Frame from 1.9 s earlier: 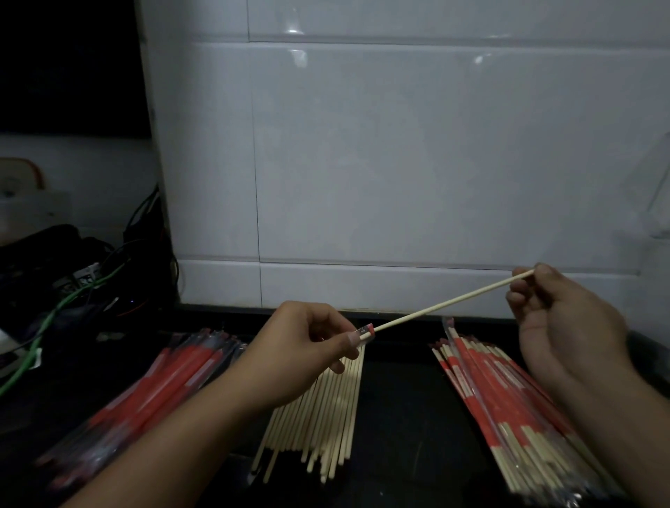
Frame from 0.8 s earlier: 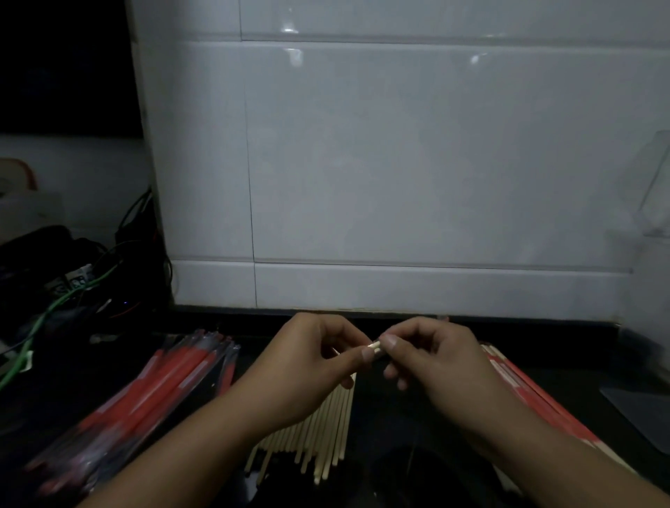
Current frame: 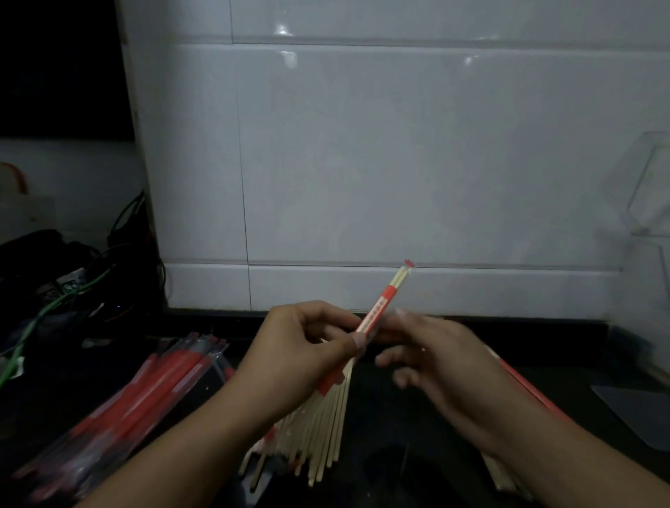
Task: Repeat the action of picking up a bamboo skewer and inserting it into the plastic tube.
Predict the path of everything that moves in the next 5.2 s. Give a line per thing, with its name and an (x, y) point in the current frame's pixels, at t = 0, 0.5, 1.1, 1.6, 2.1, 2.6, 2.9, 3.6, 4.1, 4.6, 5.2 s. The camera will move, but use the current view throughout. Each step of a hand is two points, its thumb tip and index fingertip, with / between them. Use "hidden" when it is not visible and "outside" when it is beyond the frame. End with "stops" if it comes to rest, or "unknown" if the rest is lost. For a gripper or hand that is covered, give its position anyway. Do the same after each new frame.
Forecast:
red and clear plastic sleeve: (354, 344) (490, 398) (478, 398) hidden hidden hidden hidden hidden hidden hidden hidden
bamboo skewer: (356, 340) (490, 398) hidden hidden hidden hidden hidden hidden hidden hidden hidden
red and clear plastic sleeve: hidden (254, 410) (216, 419) (328, 345) (311, 286) (338, 339) (334, 325) (330, 329) (330, 331) (343, 339) (345, 341)
bamboo skewer: hidden hidden hidden (352, 403) (352, 403) (352, 403) (352, 403) (360, 402) (441, 301) stops
left hand: (362, 338)/(362, 326) (267, 343)/(251, 351) (250, 362)/(264, 340) (307, 319)/(349, 308) (308, 287)/(304, 298) (336, 340)/(323, 340) (364, 351)/(343, 273) (329, 331)/(334, 345) (320, 337)/(331, 338) (337, 340)/(334, 349) (340, 342)/(338, 351)
right hand: (394, 309)/(369, 325) (457, 356)/(467, 369) (344, 432)/(319, 429) (348, 436)/(315, 437) (356, 432)/(326, 449) (385, 326)/(382, 309) (370, 336)/(360, 332) (363, 426)/(344, 439) (492, 261)/(502, 245) (506, 265)/(513, 242) (500, 268)/(509, 245)

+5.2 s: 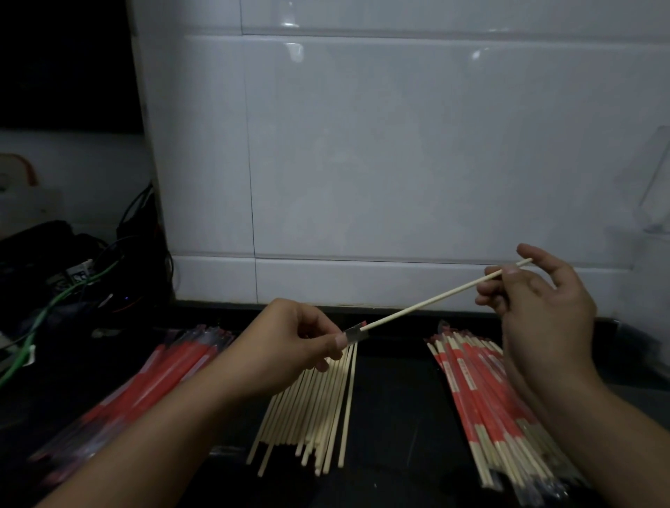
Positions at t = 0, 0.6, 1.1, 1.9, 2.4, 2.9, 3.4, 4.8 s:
red and clear plastic sleeve: (352, 334) (352, 332) (355, 334) (350, 330) (351, 332) (352, 331) (323, 363) (235, 391)
bamboo skewer: (446, 294) (454, 290) (443, 297) (443, 297) (442, 295) (440, 296) (404, 321) (359, 344)
left hand: (348, 335)/(345, 344) (346, 335)/(343, 343) (351, 338)/(351, 344) (355, 329)/(344, 339) (352, 331)/(349, 342) (356, 328)/(353, 339) (341, 314)/(346, 330) (374, 352)/(377, 292)
right hand: (509, 264)/(519, 241) (519, 264)/(529, 239) (505, 265)/(511, 242) (506, 266)/(514, 245) (507, 267)/(513, 244) (503, 267)/(511, 246) (469, 280)/(463, 269) (361, 353)/(362, 336)

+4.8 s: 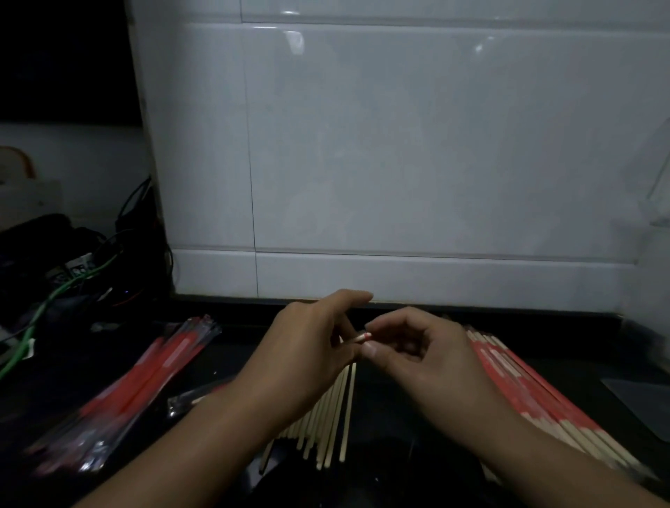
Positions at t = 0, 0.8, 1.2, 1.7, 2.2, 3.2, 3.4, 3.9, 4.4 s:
red and clear plastic sleeve: (236, 384) (337, 318) (334, 310) (340, 316) (360, 320) (359, 325) (360, 326) (371, 335) (376, 349)
bamboo skewer: (361, 337) (350, 310) (347, 300) (352, 309) (361, 323) (361, 327) (364, 328) (374, 336) (376, 350)
bamboo skewer: (349, 399) (349, 399) (354, 403) (449, 314) (463, 284) (423, 296) (377, 317) (375, 331) (375, 346)
left hand: (376, 347)/(380, 286) (337, 313)/(336, 327) (323, 310)/(331, 314) (337, 309)/(337, 319) (350, 325)/(354, 331) (351, 328)/(354, 338) (354, 327)/(357, 337) (368, 337)/(369, 347) (374, 348)/(378, 352)
right hand: (363, 347)/(364, 329) (360, 404)/(344, 391) (351, 437)/(336, 443) (500, 250)/(514, 222) (538, 250)/(544, 233) (495, 259)/(492, 241) (411, 314)/(396, 293) (394, 324)/(388, 328) (450, 287)/(442, 303)

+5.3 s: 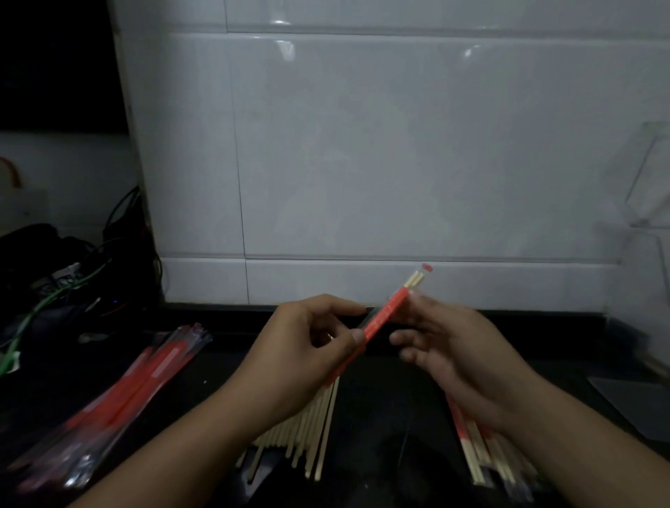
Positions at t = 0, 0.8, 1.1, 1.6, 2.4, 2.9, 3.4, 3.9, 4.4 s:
red and clear plastic sleeve: (366, 333) (499, 397) (497, 396) hidden hidden hidden hidden hidden hidden
bamboo skewer: (367, 334) (500, 396) hidden hidden hidden hidden hidden hidden hidden
bamboo skewer: (365, 331) (502, 396) hidden hidden hidden hidden hidden hidden hidden
pile of bamboo skewers: (298, 419) (298, 403) (316, 402) (302, 400) stops
red and clear plastic sleeve: hidden hidden hidden hidden hidden (253, 356) (298, 290) (260, 283) (298, 295)
left hand: (363, 332)/(368, 307) (316, 363)/(299, 350) (324, 364)/(314, 367) (199, 349)/(198, 342) (216, 347)/(219, 343) (264, 345)/(241, 353) (318, 284)/(315, 261) (224, 247)/(234, 248) (254, 258)/(257, 264)
right hand: (404, 295)/(383, 306) (448, 320)/(454, 324) (349, 407)/(328, 388) (360, 411)/(338, 411) (370, 417)/(346, 426) (368, 421)/(341, 425) (364, 442)/(335, 454) (350, 412)/(334, 419) (386, 317)/(379, 308)

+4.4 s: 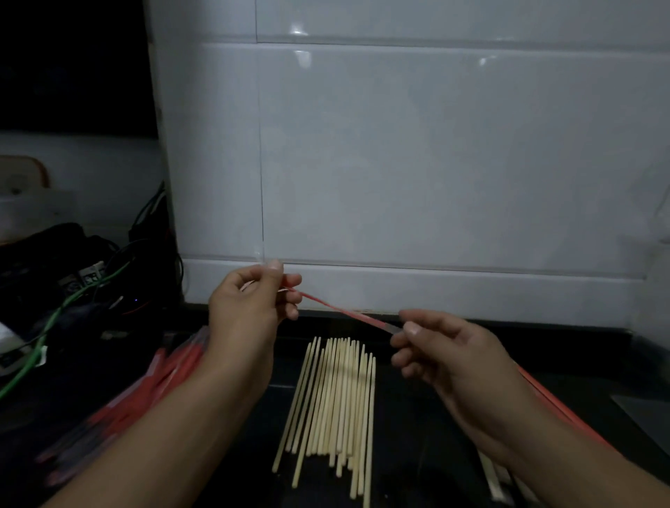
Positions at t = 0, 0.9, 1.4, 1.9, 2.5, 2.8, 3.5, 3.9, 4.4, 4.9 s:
red and clear plastic sleeve: (319, 301) (338, 314) (348, 317) (348, 315) (350, 317) (355, 322) (358, 325) (361, 327) stops
bamboo skewer: hidden (369, 431) (369, 428) (370, 415) (412, 326) (468, 289) (459, 293) (455, 296) (457, 294) (451, 297)
left hand: (277, 262)/(279, 268) (329, 303)/(337, 313) (344, 313)/(344, 320) (340, 314)/(342, 321) (346, 316)/(349, 323) (347, 320)/(352, 329) (351, 323)/(356, 330) (354, 326)/(360, 332) (351, 326)/(360, 334) (354, 325)/(364, 328)
right hand: (408, 326)/(400, 317) (391, 422)/(375, 424) (357, 471)/(342, 481) (369, 455)/(346, 474) (425, 319)/(416, 315) (558, 259)/(559, 254) (544, 265)/(546, 261) (538, 268)/(538, 262) (540, 268)/(541, 262) (533, 270)/(533, 261)

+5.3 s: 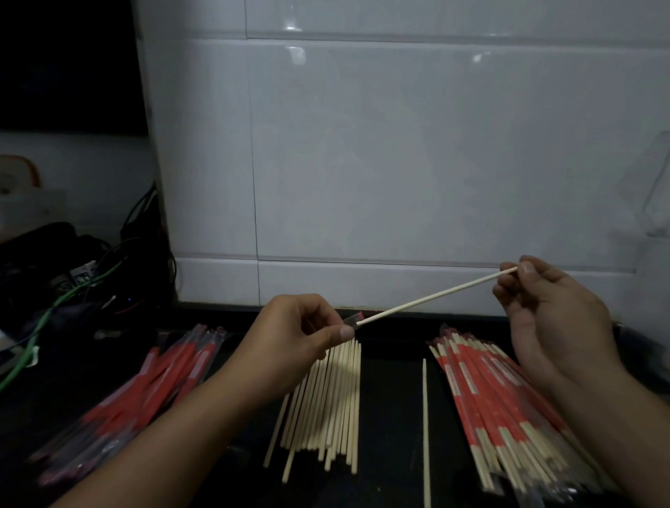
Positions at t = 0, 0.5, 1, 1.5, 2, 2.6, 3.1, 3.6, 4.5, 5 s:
red and clear plastic sleeve: (351, 323) (352, 319) (357, 328) (350, 321) (343, 312) (360, 321) (361, 325) (363, 329) (381, 347) (377, 353)
bamboo skewer: (440, 295) (445, 288) (422, 301) (352, 320) (346, 312) (362, 322) (362, 325) (363, 329) (383, 348) (378, 354)
bamboo skewer: (426, 432) (426, 432) (426, 432) (426, 432) (407, 427) (467, 283) (460, 285) (450, 291) (383, 344) (377, 350)
left hand: (351, 328)/(345, 333) (353, 325)/(353, 333) (362, 330)/(357, 335) (351, 322)/(349, 327) (340, 311)/(342, 316) (358, 323)/(356, 328) (360, 326)/(360, 331) (365, 330)/(361, 335) (392, 352)/(389, 353) (392, 363)/(391, 356)
right hand: (519, 265)/(519, 257) (529, 263)/(529, 254) (501, 269)/(498, 261) (397, 372)/(375, 332) (392, 464)/(386, 468) (541, 254)/(544, 239) (535, 256)/(537, 240) (518, 259)/(521, 242) (398, 331)/(390, 338) (458, 289)/(445, 306)

